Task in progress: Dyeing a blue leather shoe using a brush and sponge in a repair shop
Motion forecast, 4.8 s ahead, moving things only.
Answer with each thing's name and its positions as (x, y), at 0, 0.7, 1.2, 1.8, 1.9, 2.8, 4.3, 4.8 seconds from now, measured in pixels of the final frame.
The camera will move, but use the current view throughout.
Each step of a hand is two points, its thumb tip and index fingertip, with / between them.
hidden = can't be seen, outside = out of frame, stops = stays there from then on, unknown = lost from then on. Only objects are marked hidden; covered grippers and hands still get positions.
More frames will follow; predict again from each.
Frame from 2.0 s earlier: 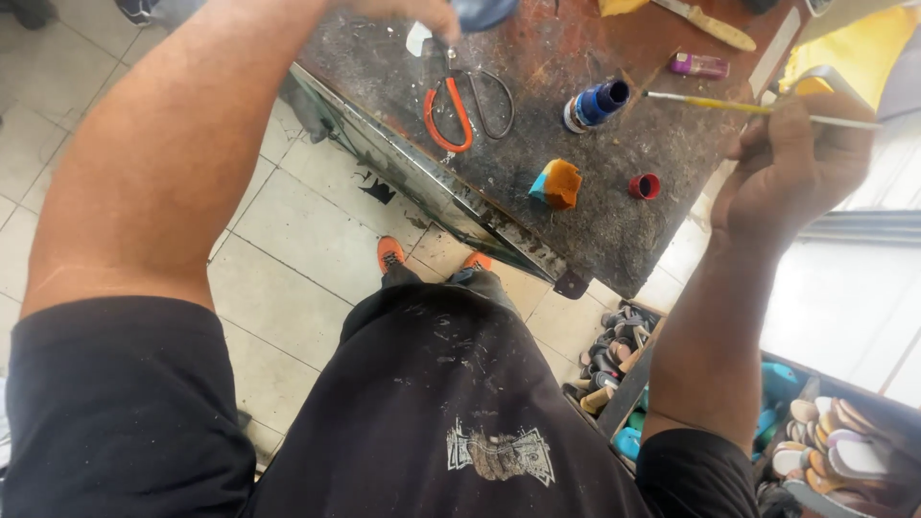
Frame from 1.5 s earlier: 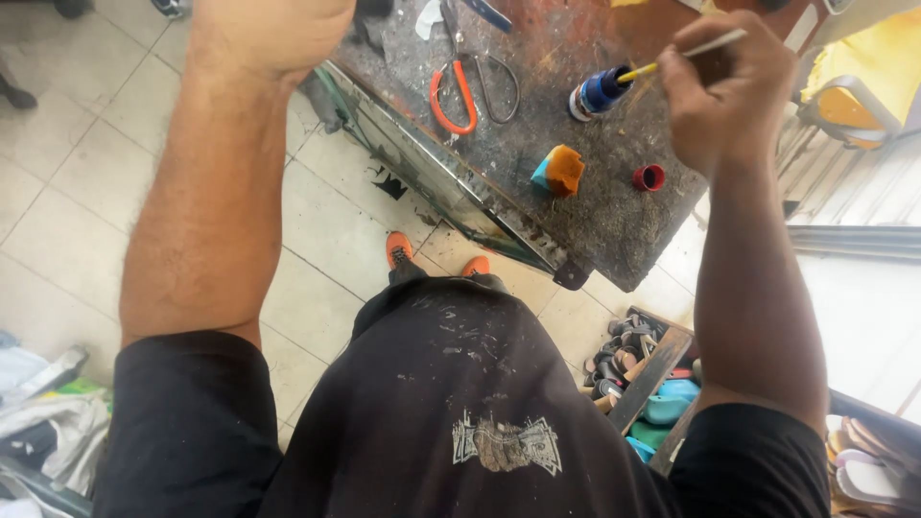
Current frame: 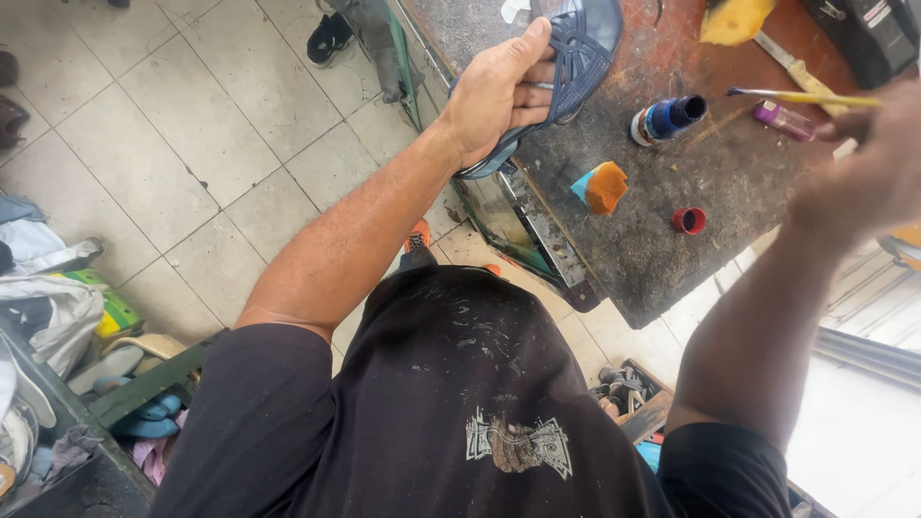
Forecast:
blue leather sandal: (564, 72) (564, 104) stops
thin yellow paintbrush: (842, 99) (653, 179) (660, 171) (652, 178) (660, 170) (655, 166) (647, 162) (642, 156)
left hand: (536, 36)/(557, 52) (526, 107)/(560, 115) (525, 108)/(560, 120) (521, 111)/(557, 120) stops
right hand: (888, 108)/(859, 115) (644, 173)/(658, 187) (648, 158)/(655, 176) (648, 165)/(653, 185) (648, 164)/(653, 184) (654, 163)/(649, 175) (642, 153)/(636, 172) (631, 149)/(626, 155)

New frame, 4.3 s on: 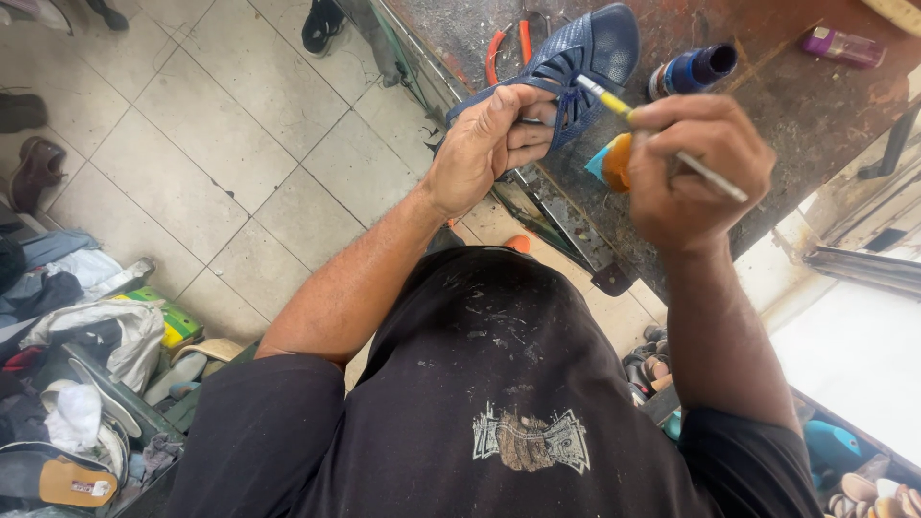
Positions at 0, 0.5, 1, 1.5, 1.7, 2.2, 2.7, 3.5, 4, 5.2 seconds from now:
blue leather sandal: (560, 78) (559, 76) (558, 72) (511, 119) (511, 123) (520, 121) (532, 124) (526, 124) stops
thin yellow paintbrush: (658, 137) (651, 131) (663, 143) (784, 158) (688, 180) (677, 149) (663, 176) (606, 184) (609, 187) (625, 183)
left hand: (501, 97)/(551, 96) (501, 95)/(552, 97) (499, 89)/(552, 97) (480, 89)/(484, 138) (487, 65)/(485, 135) (487, 59)/(529, 134) (493, 63)/(533, 129) (478, 72)/(528, 126) (468, 63)/(532, 131) (469, 58)/(521, 132)
right hand: (652, 126)/(646, 151) (638, 124)/(632, 133) (636, 137)/(630, 147) (729, 147)/(755, 166) (630, 153)/(644, 174) (616, 137)/(619, 154) (602, 156)/(599, 178) (562, 156)/(562, 175) (574, 154)/(569, 178) (583, 158)/(578, 178)

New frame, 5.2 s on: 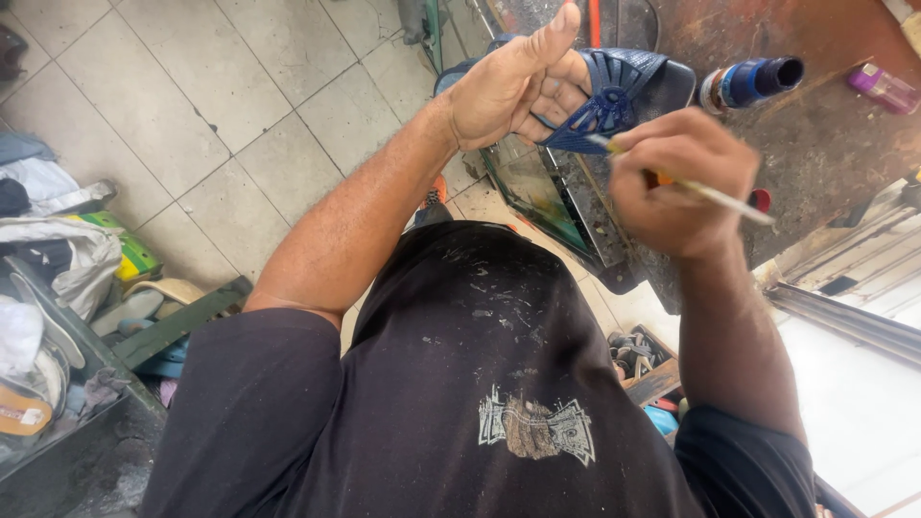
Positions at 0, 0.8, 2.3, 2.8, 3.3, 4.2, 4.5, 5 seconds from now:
blue leather sandal: (593, 95) (590, 98) (590, 101) (592, 102) (594, 104) (618, 62) (613, 31) (590, 35)
thin yellow paintbrush: (676, 178) (724, 150) (747, 129) (719, 135) (732, 149) (781, 170) (764, 164) (731, 194)
left hand: (562, 8)/(581, 106) (558, 11)/(582, 107) (556, 20)/(583, 110) (554, 17)/(589, 106) (551, 25)/(591, 105) (470, 87)/(593, 52) (455, 95)/(577, 18) (401, 74)/(577, 2)
right hand: (637, 145)/(629, 166) (653, 135)/(653, 150) (670, 107)/(670, 122) (649, 104)/(653, 123) (673, 129)/(673, 145) (687, 119)/(709, 142) (656, 127)/(661, 149) (639, 160)/(642, 182)

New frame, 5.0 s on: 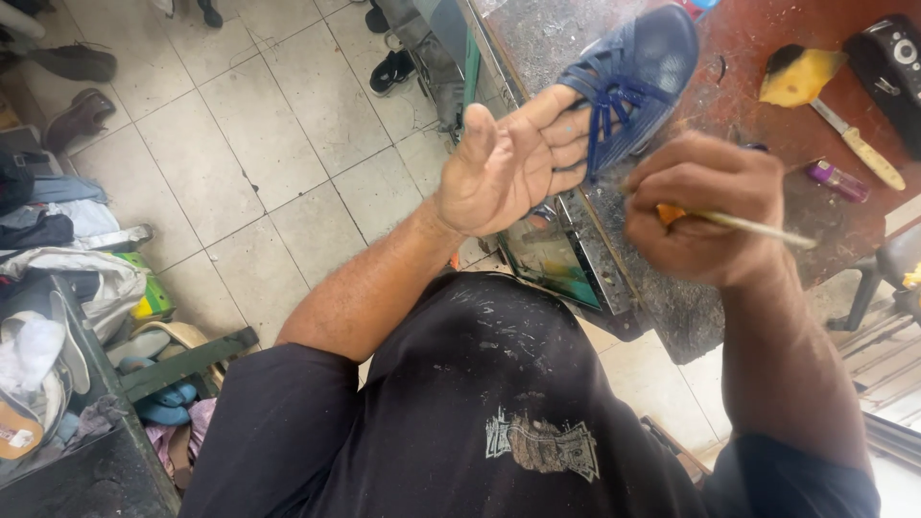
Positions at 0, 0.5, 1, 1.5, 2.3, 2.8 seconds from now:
blue leather sandal: (602, 104) (608, 107) (626, 122) (610, 137) stops
thin yellow paintbrush: (705, 214) (756, 201) (782, 205) (752, 198) (712, 192) (697, 194)
left hand: (472, 112)/(591, 88) (459, 117)/(588, 92) (508, 172)/(588, 115) (536, 179)/(606, 129) unknown
right hand: (637, 191)/(639, 205) (682, 173)/(674, 201) (716, 158)/(720, 176) (680, 170)/(682, 183) (662, 170)/(668, 183) (662, 167)/(661, 179)

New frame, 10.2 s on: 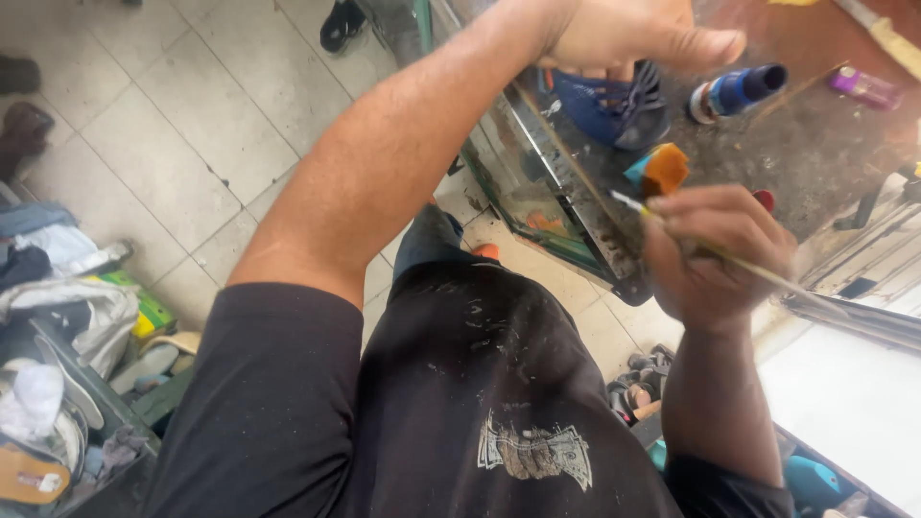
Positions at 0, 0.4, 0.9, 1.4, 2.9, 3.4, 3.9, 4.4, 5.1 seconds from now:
blue leather sandal: (604, 98) (582, 93) (337, 256) (138, 429) outside outside outside outside outside
thin yellow paintbrush: (727, 258) (797, 362) (710, 358) (396, 404) (415, 502) outside outside outside outside
left hand: (716, 14)/(637, 27) outside (35, 413)/(211, 66) outside/(59, 273) outside/(106, 365) outside/(141, 359) outside/(195, 383) outside/(459, 504) outside/(829, 459)
right hand: (648, 208)/(663, 226) (702, 315)/(740, 337) (598, 285)/(653, 329) (328, 348)/(328, 380) (347, 449)/(349, 483) (339, 460)/(347, 491) (366, 495)/(369, 485) outside outside

